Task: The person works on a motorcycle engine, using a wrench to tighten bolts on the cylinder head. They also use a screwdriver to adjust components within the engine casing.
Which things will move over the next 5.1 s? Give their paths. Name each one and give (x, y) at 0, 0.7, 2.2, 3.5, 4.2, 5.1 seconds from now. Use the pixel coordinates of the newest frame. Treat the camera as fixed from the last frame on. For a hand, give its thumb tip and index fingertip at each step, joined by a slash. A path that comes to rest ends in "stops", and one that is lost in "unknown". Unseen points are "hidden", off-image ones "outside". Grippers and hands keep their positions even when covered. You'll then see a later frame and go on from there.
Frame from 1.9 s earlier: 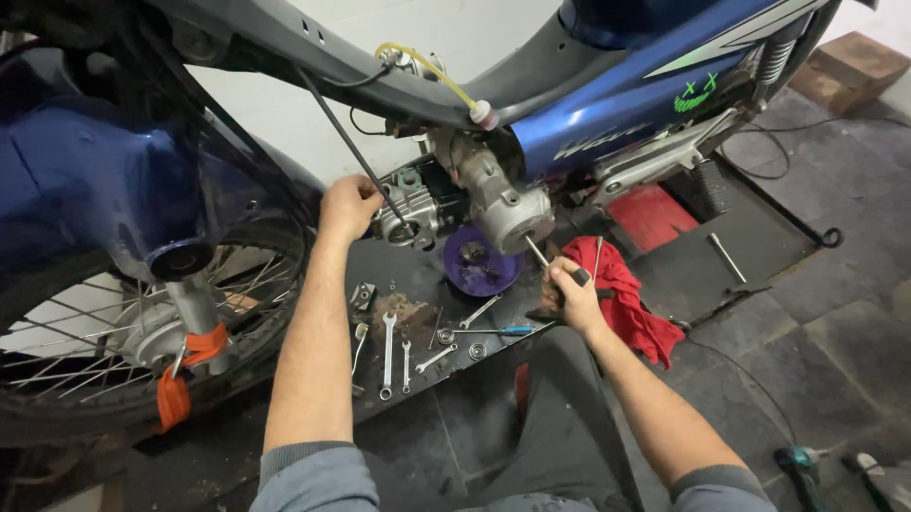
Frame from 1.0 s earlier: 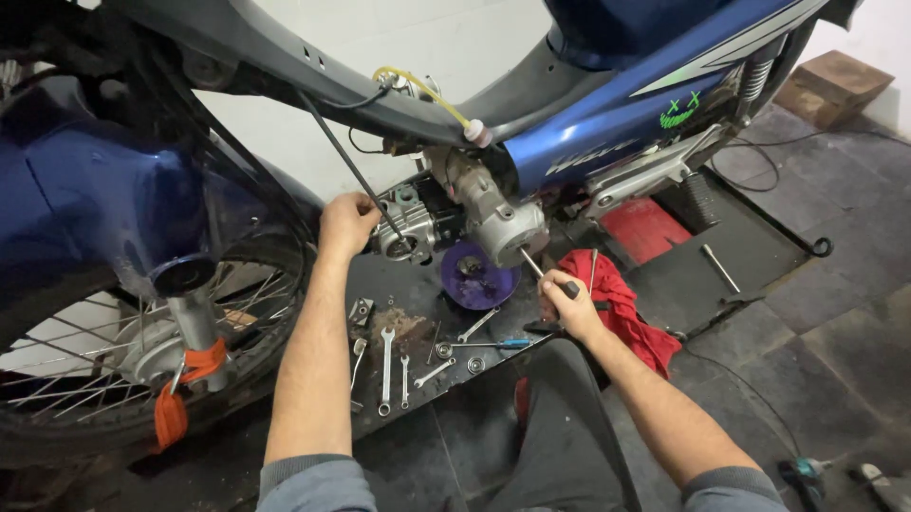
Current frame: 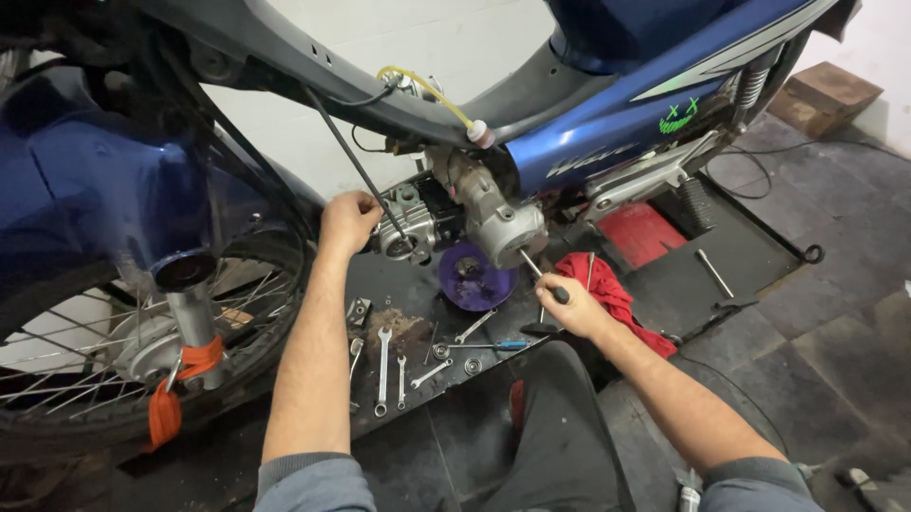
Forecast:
right hand: (539, 294)/(540, 297) (538, 322)/(544, 295) (553, 293)/(553, 285) (542, 324)/(534, 295) (558, 289)/(556, 275) (543, 318)/(535, 286)

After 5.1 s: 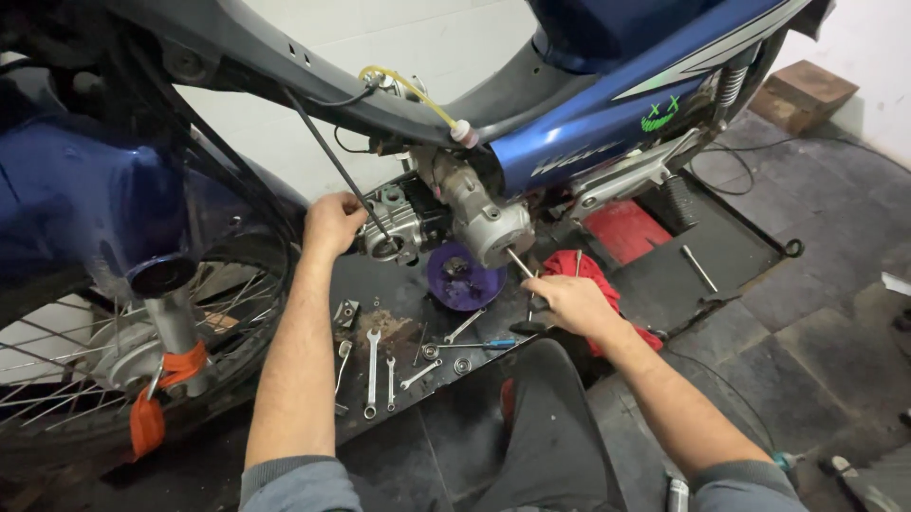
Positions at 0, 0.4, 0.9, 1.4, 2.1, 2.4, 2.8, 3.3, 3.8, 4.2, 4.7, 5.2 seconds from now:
right hand: (536, 317)/(527, 285) (555, 290)/(543, 274) (533, 295)/(536, 278) (538, 319)/(521, 284) (534, 284)/(532, 282) (532, 286)/(530, 284) (531, 292)/(525, 287) (532, 295)/(526, 290) (533, 294)/(527, 287) (533, 300)/(523, 289) stops

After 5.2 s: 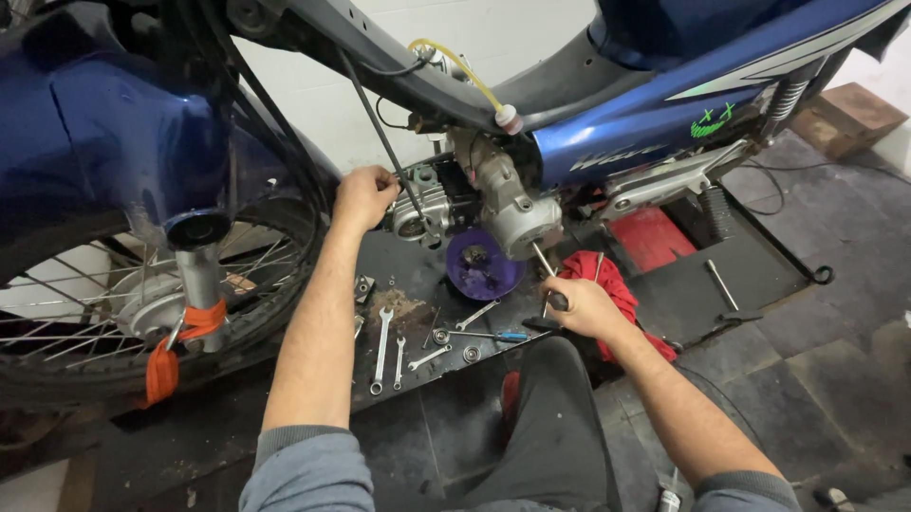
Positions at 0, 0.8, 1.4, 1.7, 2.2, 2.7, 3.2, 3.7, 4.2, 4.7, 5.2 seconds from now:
T-handle socket wrench with black grip: (548, 267) (538, 248) stops
small silver combination wrench: (428, 357) (428, 357) (430, 306) (432, 276) (367, 151) (365, 151) (365, 153) (364, 158) (369, 162) hidden hidden
left hand: (396, 186)/(391, 182) (391, 183)/(382, 181) (382, 187)/(371, 174) (358, 314)/(356, 309) (394, 328)/(393, 324) (393, 327)/(393, 324) (394, 327)/(394, 324) (395, 327)/(394, 323) (396, 329)/(396, 326) (399, 331)/(398, 328) (402, 336)/(401, 333)
right hand: (548, 307)/(545, 293) (528, 373)/(526, 366) (423, 345)/(428, 344) (432, 277)/(429, 265) (372, 133)/(373, 137) (368, 131)/(369, 131) (371, 130)/(367, 130) (371, 123)/(368, 134) (383, 120)/(383, 141) (362, 108)/(359, 117) (367, 178)/(372, 171)

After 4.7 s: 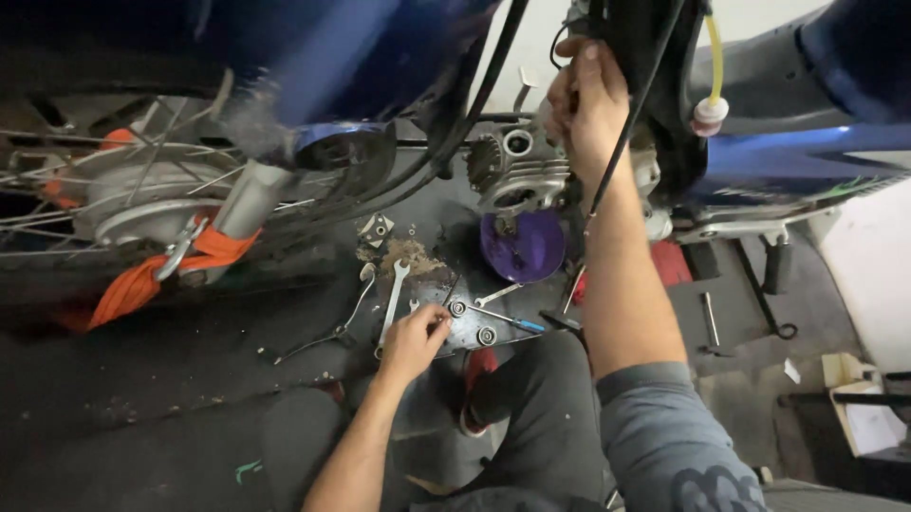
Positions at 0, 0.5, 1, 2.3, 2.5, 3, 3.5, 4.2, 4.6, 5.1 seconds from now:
right hand: (578, 57)/(556, 63) (515, 140)/(521, 133) (515, 136)/(523, 129) (523, 137)/(528, 129) (521, 136)/(532, 129) (525, 123)/(526, 105) (527, 130)/(528, 121) (527, 134)/(531, 131) (535, 136)/(534, 132) (571, 56)/(552, 74)

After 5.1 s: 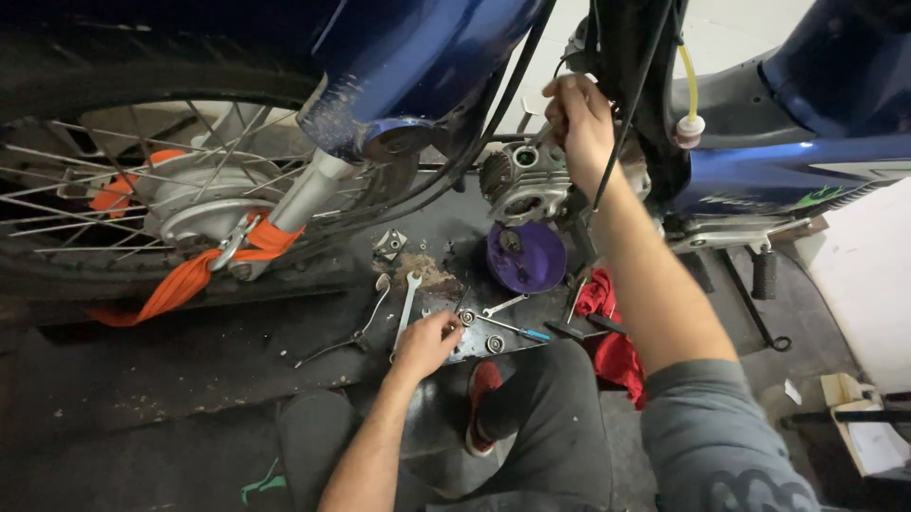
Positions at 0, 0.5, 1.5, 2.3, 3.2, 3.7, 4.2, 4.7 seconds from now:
left hand: (462, 330)/(457, 325) (461, 330)/(454, 326) (458, 331)/(452, 328) (463, 272)/(462, 272) (471, 198)/(472, 194) (467, 195)/(471, 189) (477, 191)/(476, 180) (481, 192)/(480, 178)
right hand: (560, 86)/(545, 101) (568, 98)/(549, 116) (582, 98)/(561, 124) (478, 322)/(474, 331) (451, 345)/(454, 351) (454, 347)/(457, 352) stops

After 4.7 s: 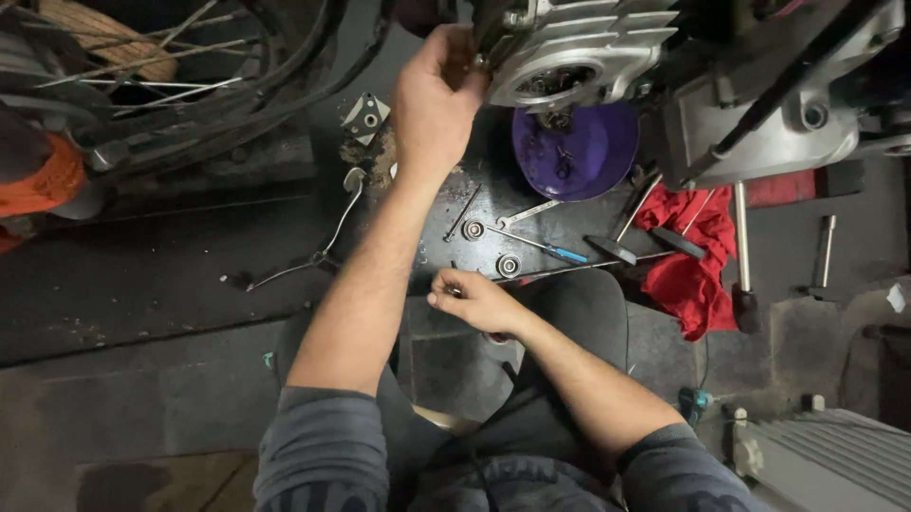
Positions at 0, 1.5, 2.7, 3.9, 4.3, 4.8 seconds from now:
left hand: (478, 70)/(478, 42) (487, 54)/(499, 39) (483, 63)/(490, 52) (485, 49)/(494, 45) (482, 55)/(492, 44) (485, 61)/(488, 46)
right hand: (431, 301)/(442, 301) (430, 303)/(443, 302) (428, 308)/(441, 305) (434, 303)/(441, 304) (437, 301)/(434, 320) (434, 307)/(432, 321)

